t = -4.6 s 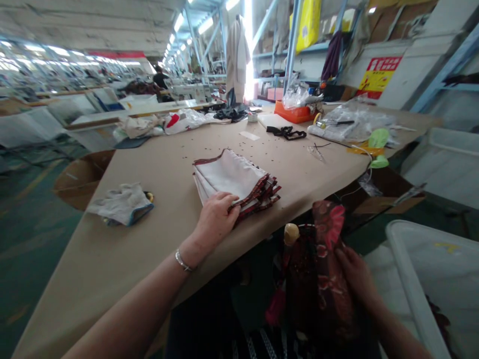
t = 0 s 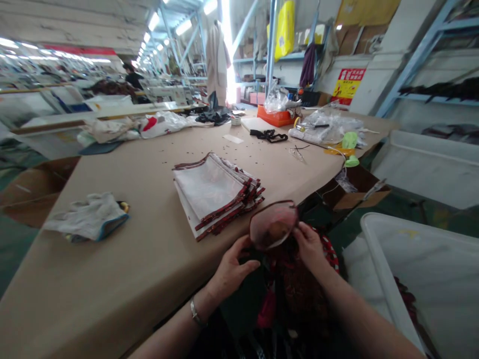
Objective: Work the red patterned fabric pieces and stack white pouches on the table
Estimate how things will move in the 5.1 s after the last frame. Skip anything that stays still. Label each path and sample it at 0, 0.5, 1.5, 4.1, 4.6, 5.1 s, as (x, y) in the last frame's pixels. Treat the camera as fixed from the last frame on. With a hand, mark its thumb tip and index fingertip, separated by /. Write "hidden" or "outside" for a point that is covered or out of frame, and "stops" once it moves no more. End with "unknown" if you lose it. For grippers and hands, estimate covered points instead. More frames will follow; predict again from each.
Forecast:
red patterned pouch with white lining: (209, 186) (210, 188) (205, 186) (263, 242) (273, 223) (343, 258)
left hand: (258, 260)/(254, 237) (205, 225)/(207, 221) (196, 216)/(200, 216) (250, 239)/(253, 239) (250, 234)/(255, 236) (195, 239)/(197, 232)

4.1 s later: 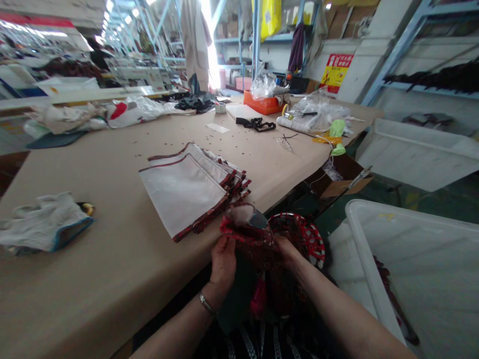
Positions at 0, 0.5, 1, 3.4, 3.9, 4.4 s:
red patterned pouch with white lining: (251, 237) (259, 219) (328, 250) hidden hidden hidden
red patterned pouch with white lining: (183, 194) (183, 194) (183, 194) (271, 270) (262, 239) (261, 246)
left hand: (236, 237)/(239, 236) (234, 234)/(240, 234) (171, 243)/(173, 235) (272, 249)/(269, 251) (255, 231)/(254, 236) (254, 239)/(256, 248)

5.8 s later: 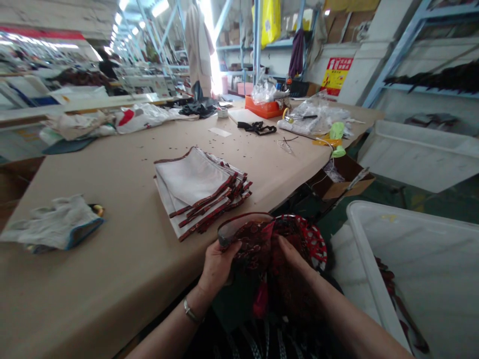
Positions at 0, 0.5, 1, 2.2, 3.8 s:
red patterned pouch with white lining: (193, 179) (193, 179) (189, 177) (191, 197) (265, 241)
left hand: (243, 242)/(243, 237) (199, 204)/(197, 199) (199, 204)/(202, 201) (177, 212)/(179, 212) (247, 241)/(251, 233)

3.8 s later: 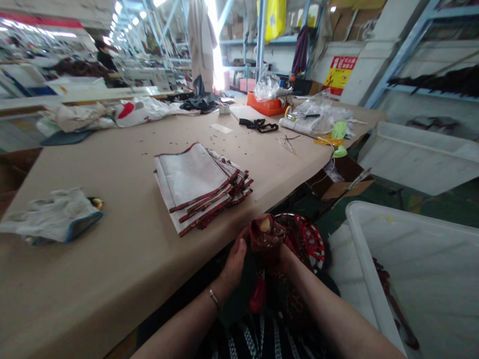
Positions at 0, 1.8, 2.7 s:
left hand: (248, 239)/(252, 232) (175, 218)/(174, 220) (173, 195)/(180, 192)

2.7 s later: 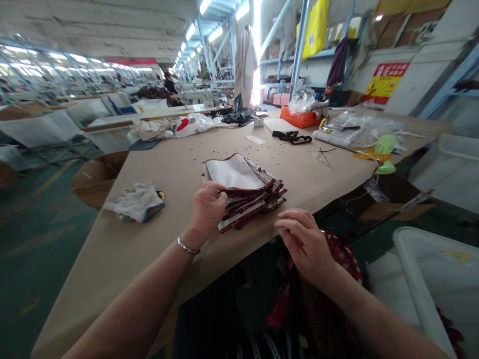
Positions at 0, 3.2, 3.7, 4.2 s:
red patterned pouch with white lining: (234, 175) (284, 249) (294, 207) (330, 283)
left hand: (220, 194)/(225, 192) (274, 257)/(270, 247) (277, 215)/(279, 211) (217, 213)/(220, 209)

